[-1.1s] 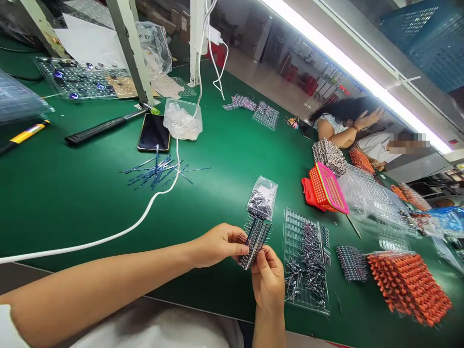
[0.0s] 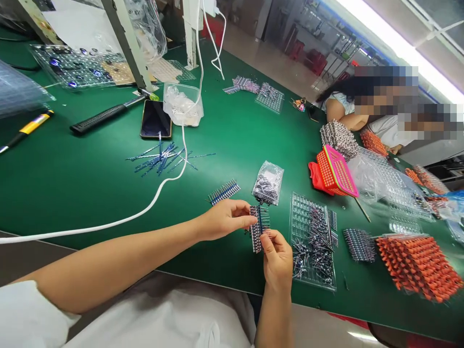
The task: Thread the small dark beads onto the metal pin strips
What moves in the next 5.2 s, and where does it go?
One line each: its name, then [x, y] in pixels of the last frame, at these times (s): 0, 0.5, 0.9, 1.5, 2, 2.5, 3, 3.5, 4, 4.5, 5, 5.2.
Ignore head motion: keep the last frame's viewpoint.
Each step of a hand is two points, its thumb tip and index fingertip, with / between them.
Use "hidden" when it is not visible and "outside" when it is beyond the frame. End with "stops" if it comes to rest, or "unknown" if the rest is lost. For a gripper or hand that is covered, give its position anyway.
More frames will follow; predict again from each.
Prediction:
metal pin strip with blue band: [260, 227] [258, 224] [260, 231] [268, 233] [255, 229] [236, 236] [236, 230] [237, 231] [242, 231] [251, 249] [252, 244] [250, 248]
left hand: [259, 222]/[255, 223] [257, 218]/[249, 223] [260, 228]/[252, 229] [262, 228]/[255, 214] [257, 215]/[255, 217] [254, 220]/[251, 222] [250, 215]/[246, 218] [249, 216]/[247, 217] [252, 218]/[250, 222] [262, 239]/[259, 239] [259, 243]/[260, 246] [259, 239]/[260, 241]
right hand: [263, 235]/[259, 237] [279, 250]/[277, 239] [247, 251]/[259, 242] [273, 248]/[275, 244] [261, 249]/[264, 242] [267, 251]/[264, 246] [263, 244]/[259, 238] [254, 242]/[251, 237] [257, 238]/[254, 240] [268, 240]/[268, 240] [269, 242]/[270, 239] [267, 245]/[265, 239]

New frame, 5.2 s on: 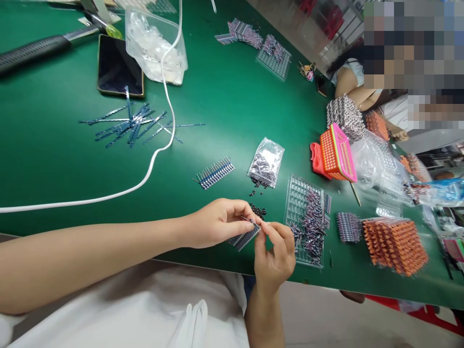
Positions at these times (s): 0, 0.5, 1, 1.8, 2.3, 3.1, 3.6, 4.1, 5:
left hand: [255, 228]/[255, 229] [257, 227]/[255, 226] [254, 229]/[257, 231] [251, 233]/[255, 236] [250, 236]/[256, 239] [254, 227]/[254, 231] [252, 233]/[256, 235] [252, 231]/[256, 234] [254, 229]/[254, 231]

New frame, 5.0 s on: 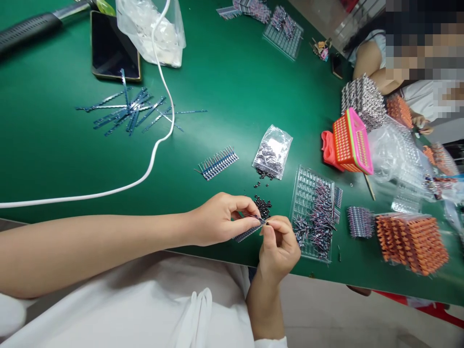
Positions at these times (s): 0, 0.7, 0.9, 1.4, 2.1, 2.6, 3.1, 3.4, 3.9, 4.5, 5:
metal pin strip with blue band: [249, 231] [247, 230] [247, 230] [247, 230] [247, 229] [236, 240] [237, 241] [238, 241] [236, 243] [235, 242] [238, 239]

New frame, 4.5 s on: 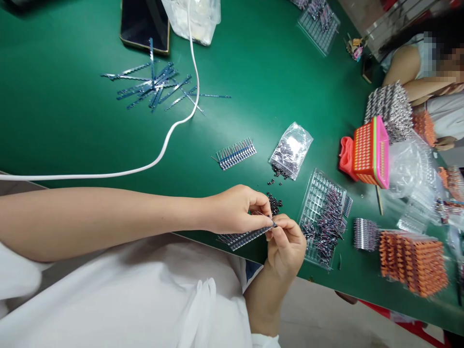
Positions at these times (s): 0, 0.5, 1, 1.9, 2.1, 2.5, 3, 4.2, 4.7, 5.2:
metal pin strip with blue band: [246, 237] [250, 235] [253, 230] [252, 232] [258, 228] [259, 229] [259, 230] [258, 232] [257, 232] [260, 224]
small dark bead: [276, 225] [276, 226] [275, 225] [272, 226] [272, 225] [272, 227] [270, 229] [267, 229] [265, 229] [273, 219]
left hand: [271, 224]/[267, 227] [273, 223]/[274, 224] [272, 220]/[268, 226] [268, 221]/[264, 229] [268, 220]/[265, 228] [269, 223]/[265, 231] [268, 224]/[262, 234] [265, 224]/[262, 235] [265, 226]/[260, 236] [271, 215]/[265, 223]
right hand: [275, 226]/[275, 227] [275, 228]/[275, 227] [275, 225]/[274, 227] [273, 226]/[271, 227] [273, 226]/[271, 227] [272, 227]/[271, 227] [269, 227]/[268, 228] [267, 228]/[268, 229] [265, 229]/[267, 229] [273, 221]/[272, 219]

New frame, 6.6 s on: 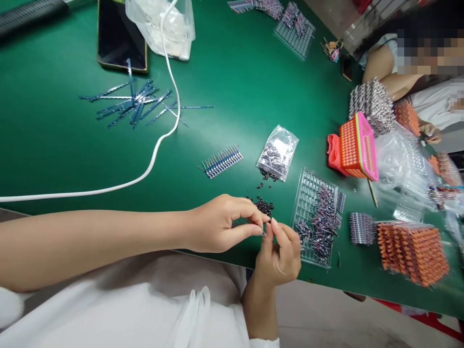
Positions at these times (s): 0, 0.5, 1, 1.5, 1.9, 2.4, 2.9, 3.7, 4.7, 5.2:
metal pin strip with blue band: [254, 229] [246, 225] [246, 223] [246, 232] [246, 234] [245, 233] [245, 233] [243, 233] [235, 242] [235, 242]
small dark bead: [270, 221] [266, 221] [265, 220] [268, 224] [266, 224] [266, 224] [265, 224] [264, 224] [262, 229] [261, 229]
left hand: [259, 229]/[265, 234] [259, 228]/[263, 232] [258, 227]/[262, 230] [264, 220]/[261, 225] [263, 221]/[261, 225] [263, 221]/[260, 225] [263, 221]/[260, 225] [261, 221]/[259, 226] [258, 225]/[254, 230] [258, 224]/[254, 231]
right hand: [266, 227]/[272, 222] [265, 228]/[267, 221] [266, 225]/[267, 221] [269, 229]/[268, 228] [266, 227]/[265, 228] [265, 227]/[265, 227] [265, 227]/[264, 228] [263, 227]/[262, 228] [263, 229]/[260, 230] [262, 229]/[259, 230]

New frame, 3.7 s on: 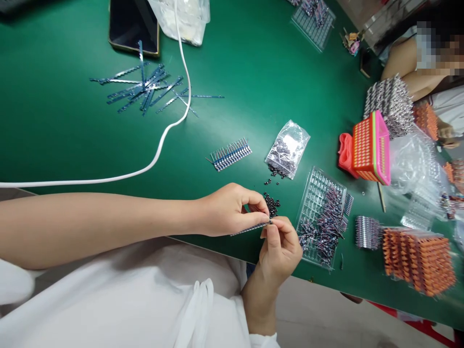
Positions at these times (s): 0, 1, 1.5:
metal pin strip with blue band: [249, 229] [241, 237] [241, 237]

